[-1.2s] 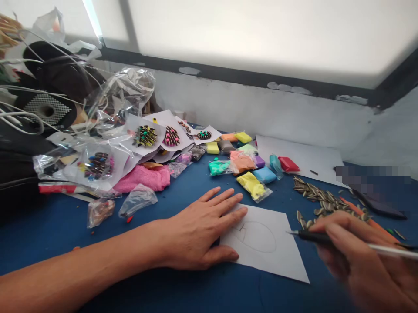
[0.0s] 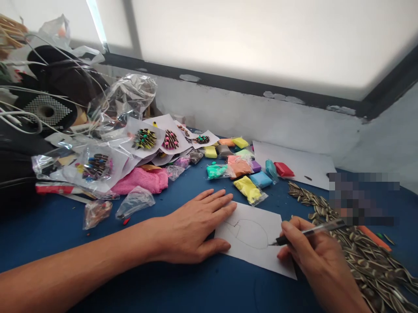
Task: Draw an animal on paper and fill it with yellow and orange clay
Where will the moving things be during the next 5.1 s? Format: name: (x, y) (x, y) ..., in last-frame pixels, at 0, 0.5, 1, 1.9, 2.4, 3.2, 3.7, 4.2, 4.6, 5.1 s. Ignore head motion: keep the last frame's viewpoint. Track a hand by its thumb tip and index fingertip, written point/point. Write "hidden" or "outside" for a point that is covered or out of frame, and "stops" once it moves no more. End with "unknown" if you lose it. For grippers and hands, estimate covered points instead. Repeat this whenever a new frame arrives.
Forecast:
black and clear pen: (311, 231) (320, 232) (329, 236) (331, 236) (332, 240) (326, 240) (329, 242) (319, 251) (310, 259) (308, 259)
right hand: (278, 219)/(285, 245) (284, 219)/(278, 236) (287, 223)/(282, 242) (285, 226)/(288, 251) (285, 227)/(291, 259) (280, 228)/(286, 253) (283, 228)/(289, 255) unknown

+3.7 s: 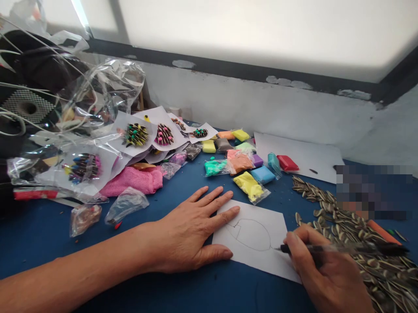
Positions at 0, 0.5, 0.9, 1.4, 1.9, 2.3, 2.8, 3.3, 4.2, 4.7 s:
black and clear pen: (341, 250) (329, 260) (319, 269) (317, 268) (317, 269) (316, 269) (316, 269) (316, 265) (318, 262) (322, 263)

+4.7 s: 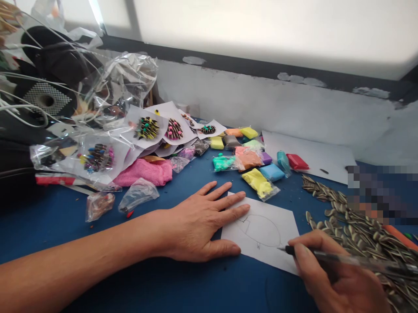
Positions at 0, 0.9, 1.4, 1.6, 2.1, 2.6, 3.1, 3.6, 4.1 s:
black and clear pen: (338, 261) (346, 265) (348, 264) (348, 264) (347, 262) (347, 262) (348, 262) (349, 259) (356, 255)

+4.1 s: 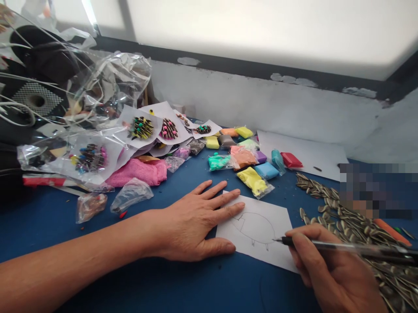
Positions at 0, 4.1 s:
black and clear pen: (346, 248) (279, 235)
left hand: (237, 255)/(247, 206) (231, 246)/(236, 190)
right hand: (291, 234)/(290, 250) (243, 225)/(237, 223)

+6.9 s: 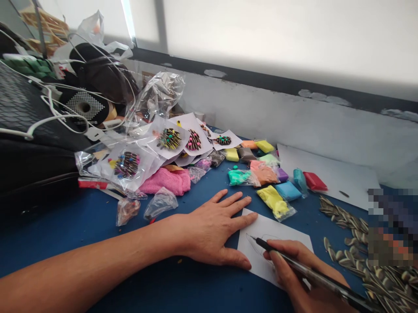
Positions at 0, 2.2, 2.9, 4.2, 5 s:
black and clear pen: (310, 273) (325, 276) (335, 275) (325, 267) (345, 267)
right hand: (272, 254)/(264, 248) (287, 253)/(279, 250) (365, 283)/(314, 242) (332, 268)/(312, 246) (332, 273)/(320, 268)

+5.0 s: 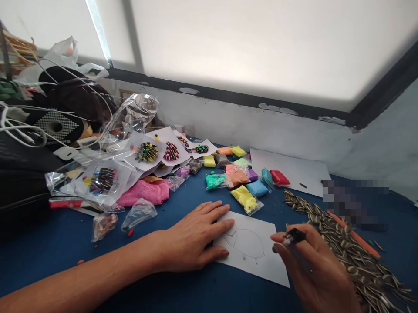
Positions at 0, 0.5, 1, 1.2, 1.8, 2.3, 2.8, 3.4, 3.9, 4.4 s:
black and clear pen: (289, 239) (290, 229) (291, 221) (292, 218) (287, 239) (287, 239) (287, 239) (287, 239) hidden hidden
white paper with animal drawing: (248, 245) (248, 245) (248, 245) (248, 245) (248, 245) (248, 245) (248, 245) (255, 262) (256, 264) (258, 265)
large bag of yellow clay: (246, 199) (246, 199) (246, 199) (246, 199) (246, 199) (246, 199) (246, 199) (246, 199) (246, 199) (250, 208)
left hand: (227, 258)/(236, 224) (227, 256)/(235, 223) (227, 255)/(236, 224) (225, 255)/(236, 224) (224, 256)/(240, 225) (225, 259)/(244, 235) unknown

